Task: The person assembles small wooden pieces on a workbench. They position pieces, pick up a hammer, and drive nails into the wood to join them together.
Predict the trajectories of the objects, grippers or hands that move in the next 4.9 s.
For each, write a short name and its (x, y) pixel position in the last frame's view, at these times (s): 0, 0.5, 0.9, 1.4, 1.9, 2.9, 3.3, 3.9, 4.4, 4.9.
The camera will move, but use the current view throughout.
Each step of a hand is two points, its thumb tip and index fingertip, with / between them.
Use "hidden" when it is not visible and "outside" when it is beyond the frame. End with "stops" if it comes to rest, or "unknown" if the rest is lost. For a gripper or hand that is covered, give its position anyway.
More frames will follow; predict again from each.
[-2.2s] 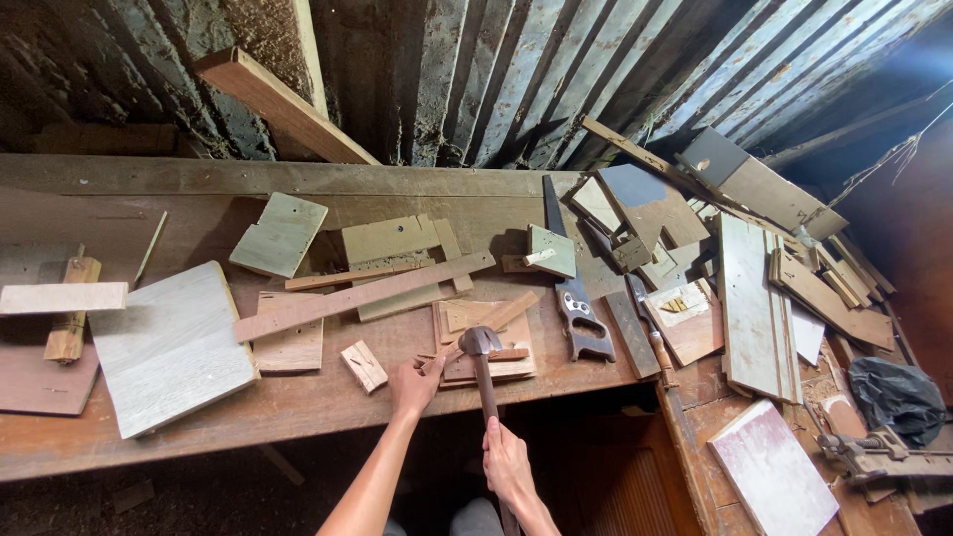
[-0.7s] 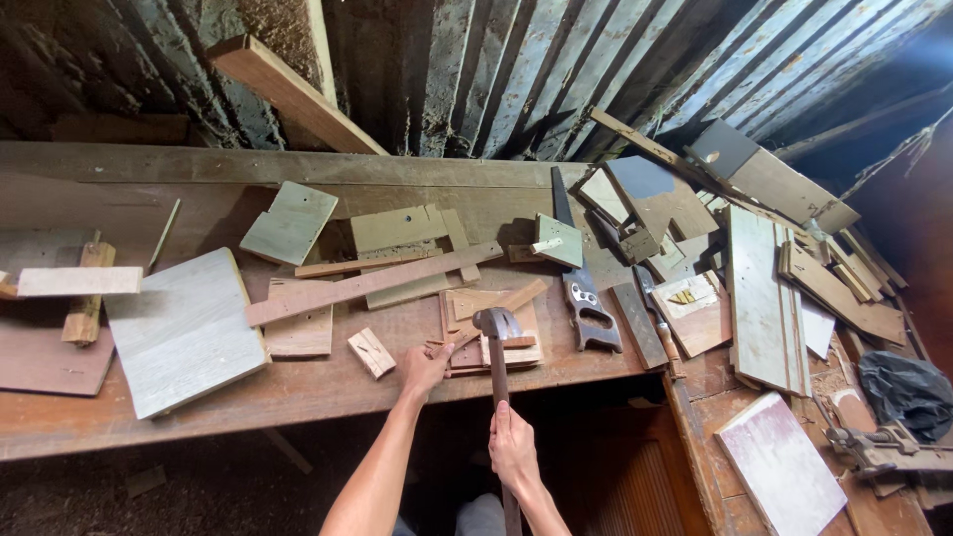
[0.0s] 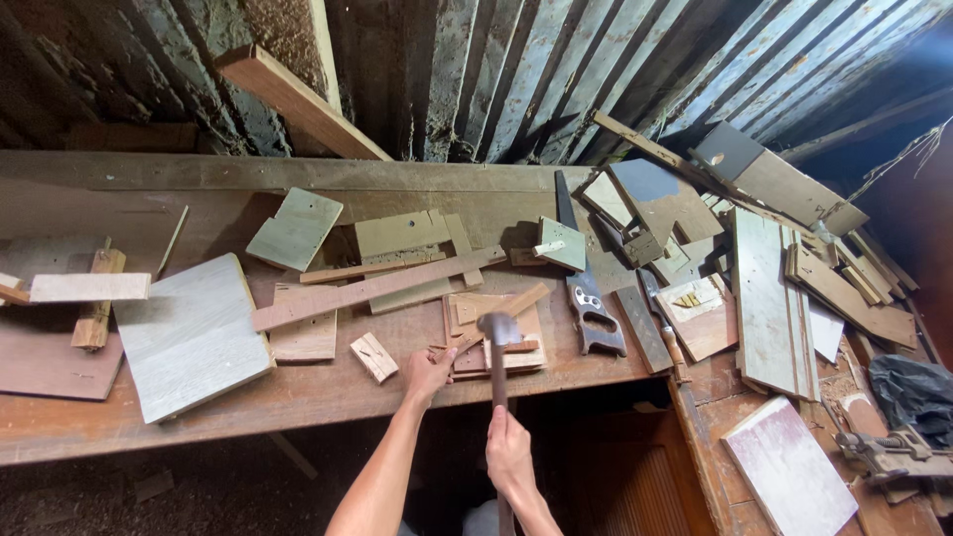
claw hammer: (499, 387) (490, 392) (511, 398) (522, 388) (504, 389) (504, 390) (511, 393) (482, 396) (480, 390) (438, 368)
short brown wooden slat: (494, 317) (494, 317) (492, 317) (493, 316) (497, 317) (497, 317) (493, 319) (485, 318) (476, 331) (476, 331)
left hand: (454, 350)/(444, 368) (453, 350)/(442, 369) (451, 349)/(442, 367) (450, 350)/(440, 371) (452, 351)/(443, 365) (452, 351)/(443, 370) (449, 351)/(440, 372) (444, 355)/(433, 377) (381, 377)/(339, 338) (364, 378)/(326, 356)
right hand: (503, 400)/(495, 431) (496, 407)/(489, 440) (521, 401)/(500, 434) (536, 399)/(511, 428) (506, 406)/(497, 435) (509, 408)/(499, 438) (517, 409)/(506, 440) (484, 404)/(481, 441) (484, 394)/(481, 428) (443, 366)/(444, 402)

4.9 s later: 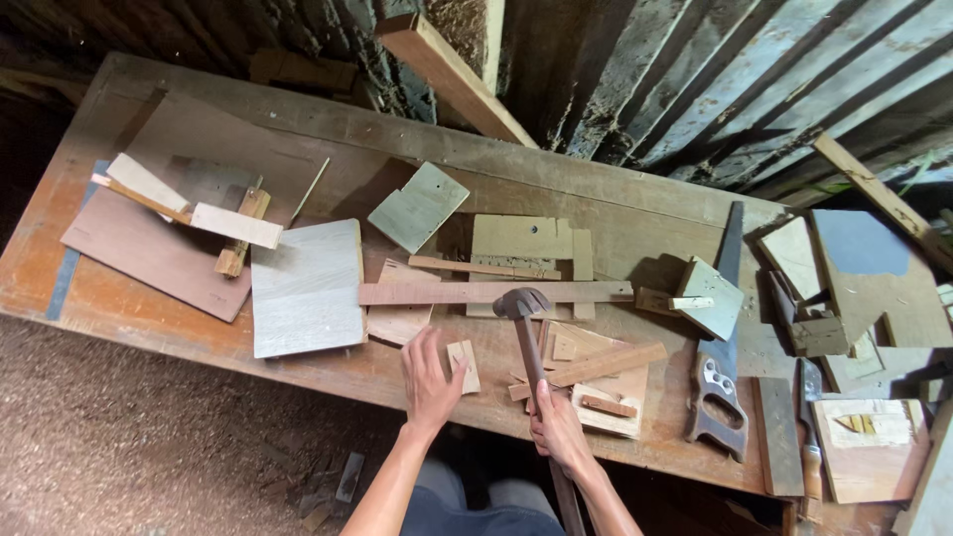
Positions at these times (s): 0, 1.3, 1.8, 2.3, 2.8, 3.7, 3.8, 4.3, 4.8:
claw hammer: (538, 380) (488, 363) (508, 359) (510, 370) (499, 375) (545, 441) (543, 448) (591, 465) (704, 421)
pinkish square wooden board: (401, 305) (402, 294) (417, 256) (443, 308) (450, 310) (432, 308) stops
small pale wooden block: (463, 366) (463, 366) (463, 366) (463, 366) (463, 366) (485, 367) (492, 348) (524, 343) (548, 353)
left hand: (465, 361)/(437, 329) (410, 353)/(454, 276) (439, 271)/(438, 211) (467, 333)/(467, 286) (460, 370)/(473, 298) (477, 390)/(496, 363) (486, 374)/(500, 342) (517, 365)/(528, 343) (614, 430)/(605, 366)
right hand: (544, 381)/(533, 415) (493, 360)/(474, 387) (515, 358)/(489, 382) (518, 368)/(490, 392) (507, 374)/(482, 397) (553, 441)/(522, 458) (551, 450)/(521, 469) (595, 465)/(572, 487) (695, 427)/(702, 430)

